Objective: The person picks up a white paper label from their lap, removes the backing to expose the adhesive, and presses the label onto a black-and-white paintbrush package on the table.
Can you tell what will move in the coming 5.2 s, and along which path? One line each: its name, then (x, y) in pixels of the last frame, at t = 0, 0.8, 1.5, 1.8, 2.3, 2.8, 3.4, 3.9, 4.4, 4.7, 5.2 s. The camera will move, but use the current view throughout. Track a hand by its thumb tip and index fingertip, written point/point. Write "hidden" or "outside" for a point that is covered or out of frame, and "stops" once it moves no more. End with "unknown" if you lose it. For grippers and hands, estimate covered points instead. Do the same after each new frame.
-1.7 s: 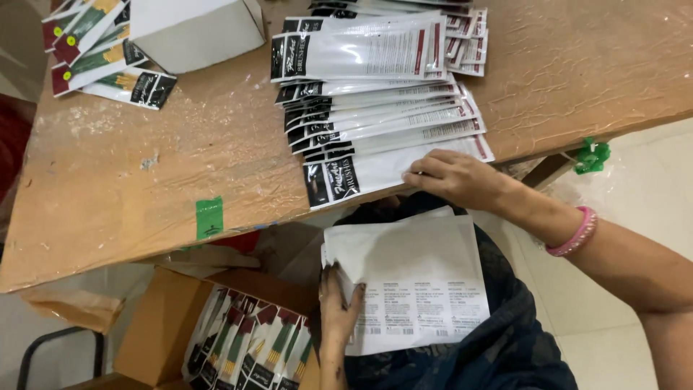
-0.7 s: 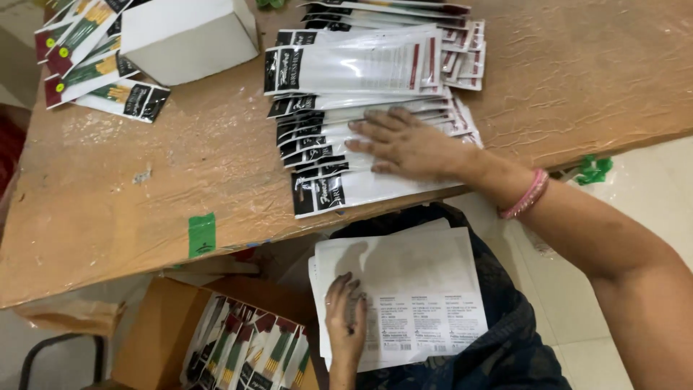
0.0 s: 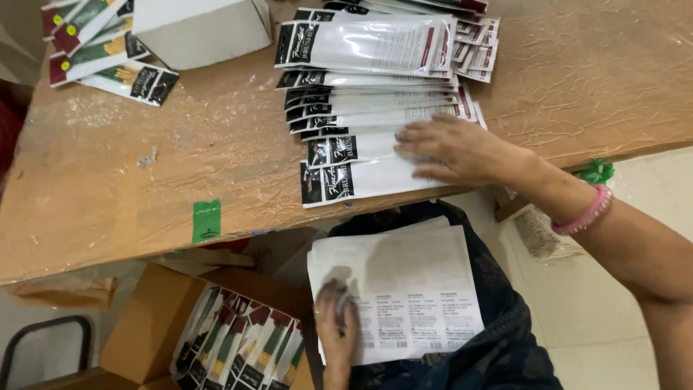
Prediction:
black-and-white paintbrush package: (392, 177) (400, 175) (409, 178) stops
black-and-white paintbrush package: (390, 144) (405, 147) stops
white printed adhesive label: (364, 323) (364, 323) (364, 323) (376, 324) (381, 322) (386, 320) (389, 327) (410, 362) (396, 293) (386, 246) (396, 224)
white printed adhesive label: (392, 321) (392, 321) (392, 321) (407, 319) (410, 318) (414, 317) (415, 329) (391, 322) (402, 333) stops
white label backing sheet: (396, 295) (396, 295) (396, 295) (410, 290) (413, 275) (403, 279) (409, 284) (395, 285) (408, 299) stops
left hand: (349, 304)/(346, 290) (370, 306)/(332, 282) (369, 305)/(333, 283) (365, 307)/(338, 285) (368, 309)/(348, 283) (364, 317)/(358, 293) (364, 314)/(358, 291) (331, 306)/(325, 296) (399, 303)/(385, 259) (369, 257)/(357, 244) (369, 243)/(357, 232)
right hand: (413, 172)/(394, 144) (461, 183)/(458, 175) (457, 202)/(455, 164) (446, 247)/(446, 232) (413, 290)/(401, 261) (387, 307)/(371, 293) (396, 301)/(383, 296) (438, 345)/(436, 338) (422, 293)/(394, 284) (432, 267)/(435, 238) (443, 230)/(443, 214)

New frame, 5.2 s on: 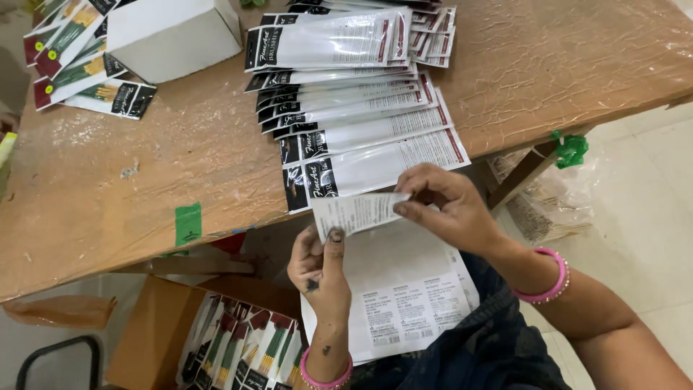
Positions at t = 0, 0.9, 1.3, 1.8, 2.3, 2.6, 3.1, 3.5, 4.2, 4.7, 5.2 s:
white printed adhesive label: (357, 212) (385, 156) (381, 200) (371, 204) (365, 167) (367, 171) (368, 179) (371, 180) (370, 182) stops
left hand: (336, 233)/(325, 223) (329, 187)/(321, 171) (340, 192)/(340, 156) (350, 188)/(357, 162) (330, 181)/(329, 168) (333, 184)/(330, 168) (335, 192)/(316, 163) (338, 195)/(316, 166) (338, 196)/(316, 167) stops
right hand: (402, 215)/(402, 199) (397, 175)/(399, 174) (401, 212)/(398, 202) (400, 211)/(393, 201) (405, 165)/(405, 160) (400, 169)/(402, 165) (401, 176)/(411, 148) (405, 179)/(420, 144) (404, 178)/(418, 147) (402, 178)/(417, 149) (401, 181)/(417, 152)

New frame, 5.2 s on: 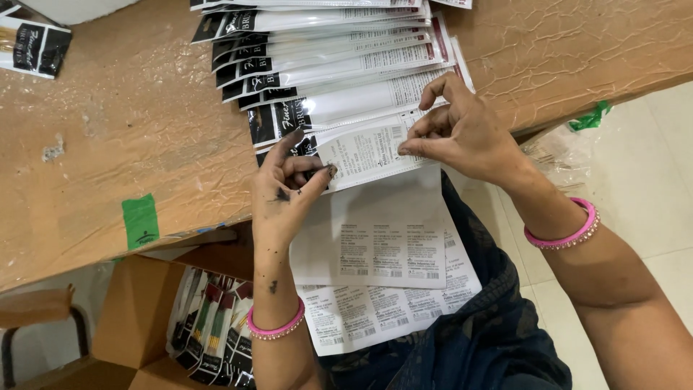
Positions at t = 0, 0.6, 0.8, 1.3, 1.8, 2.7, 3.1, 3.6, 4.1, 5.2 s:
black-and-white paintbrush package: (366, 155) (366, 155) (366, 155) (366, 155) (361, 158) (138, 147) stops
black-and-white paintbrush package: (355, 105) (355, 105) (355, 105) (355, 105) (355, 105) (356, 91) (361, 83) (362, 127) stops
white printed adhesive label: (364, 152) (364, 150) (367, 148) (372, 147) (367, 153) (135, 148) stops
white printed adhesive label: (355, 250) (355, 250) (355, 250) (355, 250) (355, 250) (361, 273) (380, 286) (360, 289) (345, 304) (356, 276)
white label backing sheet: (364, 224) (364, 224) (364, 224) (364, 224) (364, 224) (385, 239) (406, 247) (384, 250) (377, 254) (340, 222)
left hand: (327, 173)/(299, 133) (328, 172)/(297, 132) (347, 162)/(301, 127) (341, 158)/(332, 141) (269, 235)/(220, 226) (329, 263)/(315, 252) (347, 274)/(331, 262) (332, 300)/(323, 276) (304, 298)/(281, 278) (313, 296)/(275, 286)
right hand: (406, 146)/(427, 109) (402, 148)/(426, 110) (394, 146)/(417, 109) (408, 132)/(401, 109) (441, 159)/(423, 125) (377, 141)/(381, 86) (364, 120)/(369, 53) (381, 239)/(364, 196) (383, 226)/(357, 175) (425, 235)/(424, 178)

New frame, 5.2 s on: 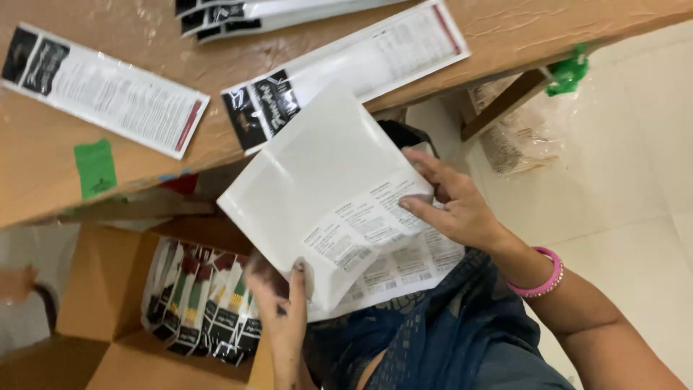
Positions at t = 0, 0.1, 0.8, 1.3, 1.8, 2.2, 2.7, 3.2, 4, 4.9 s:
white printed adhesive label: (338, 244) (359, 247) (403, 250) (418, 253) (417, 249) (417, 251) (426, 266) (637, 289) (371, 166) (329, 78)
white label backing sheet: (325, 195) (339, 213) (349, 269) (350, 270) (350, 272) (350, 272) (351, 250) (359, 246) (366, 238) (366, 238)
left hand: (293, 269)/(255, 256) (287, 266)/(230, 251) (396, 237)/(394, 231) (403, 235)/(396, 242) (400, 227)/(391, 243) (398, 225)/(392, 235) (374, 170)/(366, 170) (378, 164)/(373, 150) (320, 182)/(314, 165) (287, 102)/(254, 85)
right hand: (409, 208)/(412, 151) (411, 215)/(400, 171) (420, 234)/(412, 217) (419, 240)/(413, 223) (418, 240)/(414, 222) (428, 236)/(413, 227) (446, 281)/(453, 276) (622, 280)/(609, 257) (387, 182)/(390, 137) (369, 74)/(379, 6)

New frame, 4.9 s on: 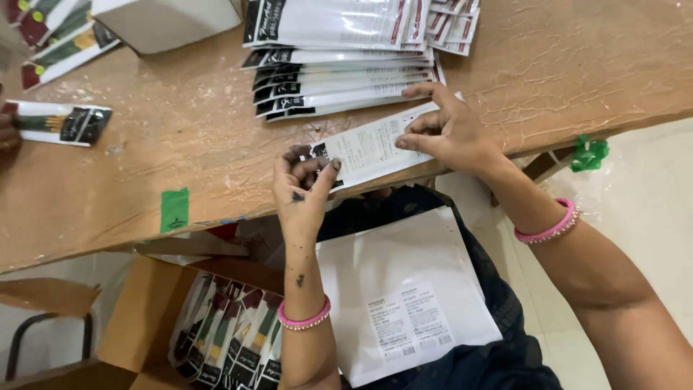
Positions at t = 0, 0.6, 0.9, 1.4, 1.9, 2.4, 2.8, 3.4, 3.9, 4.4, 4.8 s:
white printed adhesive label: (370, 147) (371, 150) (372, 151) (373, 153) (374, 154) (373, 157) (416, 153) (392, 145) (404, 154) (381, 148) (378, 149)
left hand: (335, 164)/(310, 151) (339, 164)/(309, 152) (340, 166)/(311, 153) (339, 169)/(312, 154) (340, 171)/(312, 156) (321, 164)/(302, 141) (322, 165)/(313, 145) (383, 177)/(338, 156) (362, 182)/(327, 153) (340, 167)/(333, 162) (339, 166)/(335, 162)
right hand: (401, 144)/(410, 94) (404, 148)/(416, 113) (402, 149)/(416, 118) (402, 151)/(416, 121) (404, 151)/(418, 120) (406, 149)/(407, 141) (424, 131)/(420, 123) (417, 138)/(416, 130) (416, 140)/(416, 133) (414, 141)/(413, 133) (411, 144)/(412, 138)

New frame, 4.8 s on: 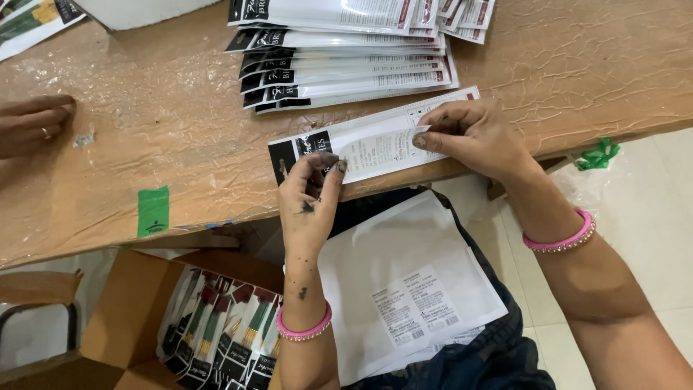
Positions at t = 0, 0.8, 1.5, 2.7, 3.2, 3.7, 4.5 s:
black-and-white paintbrush package: (377, 140) (377, 140) (377, 140) (377, 140) (377, 140) (385, 139) (231, 150)
white printed adhesive label: (382, 145) (376, 144) (376, 145) (377, 148) (385, 150) (385, 140) (236, 150)
left hand: (340, 166)/(335, 161) (335, 165)/(310, 147) (335, 167)/(311, 149) (341, 169)/(318, 152) (343, 157)/(317, 139) (335, 176)/(317, 152) (404, 286)/(380, 256)
right hand: (420, 141)/(420, 133) (416, 141)/(433, 99) (412, 145)/(430, 109) (408, 147)/(427, 121) (402, 135)/(425, 103) (426, 147)/(433, 123) (357, 122)/(349, 109)

